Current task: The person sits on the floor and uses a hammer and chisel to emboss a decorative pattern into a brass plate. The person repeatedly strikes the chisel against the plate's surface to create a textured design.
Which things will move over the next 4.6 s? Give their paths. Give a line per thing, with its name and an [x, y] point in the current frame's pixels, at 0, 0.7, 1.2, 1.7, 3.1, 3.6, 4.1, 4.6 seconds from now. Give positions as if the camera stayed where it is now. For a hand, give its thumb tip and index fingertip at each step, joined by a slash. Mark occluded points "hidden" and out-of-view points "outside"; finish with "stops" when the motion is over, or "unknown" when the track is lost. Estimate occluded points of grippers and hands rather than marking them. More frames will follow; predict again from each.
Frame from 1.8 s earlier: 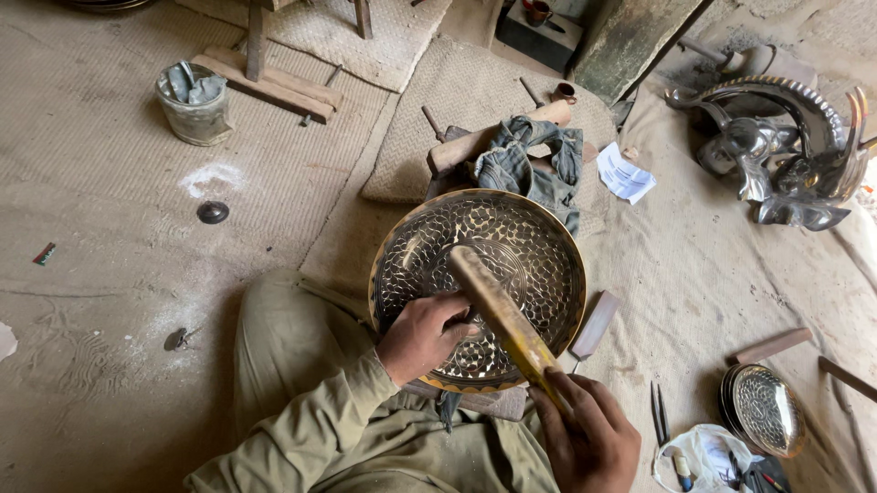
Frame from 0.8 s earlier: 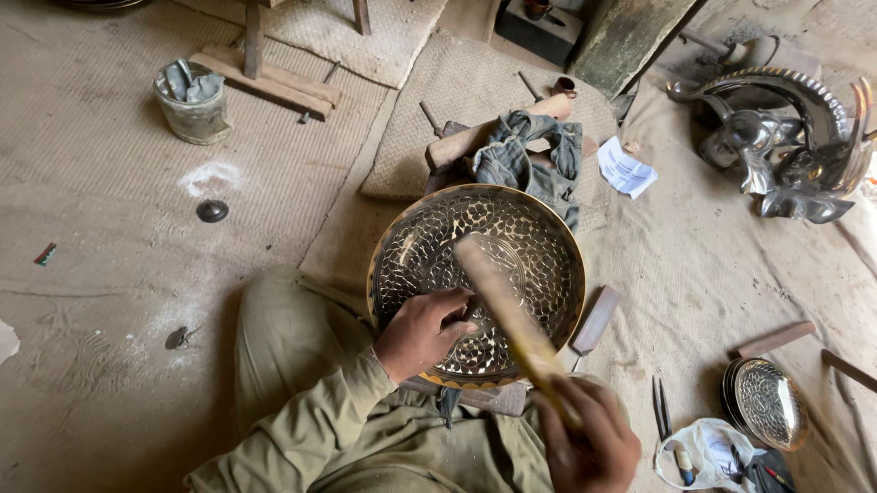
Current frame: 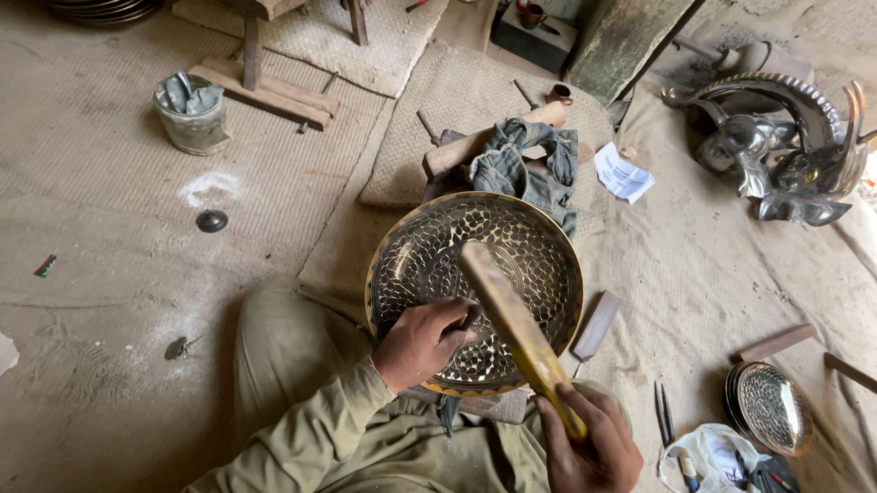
right hand: [538, 399]/[557, 385] [553, 397]/[572, 375] [544, 391]/[563, 373] [544, 394]/[561, 378] [543, 392]/[562, 378] [545, 391]/[562, 376] [542, 391]/[560, 376] [560, 392]/[579, 374]

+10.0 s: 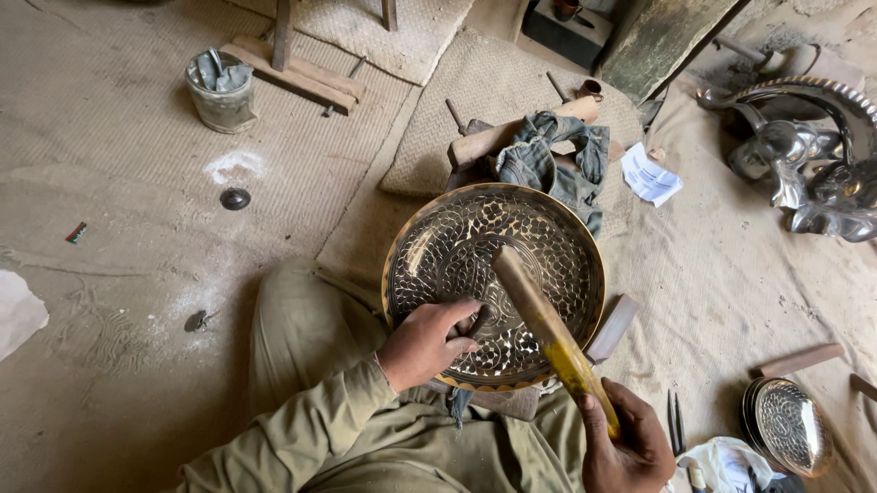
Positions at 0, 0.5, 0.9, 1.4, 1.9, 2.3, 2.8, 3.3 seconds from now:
wooden mallet stick with yellow handle: [555, 341] [553, 348] [550, 354] [569, 349] [578, 338] [583, 335] [549, 364] [643, 390]
right hand: [594, 401]/[609, 388] [592, 396]/[600, 388] [592, 398]/[603, 389] [601, 400]/[609, 392] [608, 399]/[614, 393] [608, 398]/[615, 390] [594, 417]/[603, 412] [581, 418]/[606, 391]

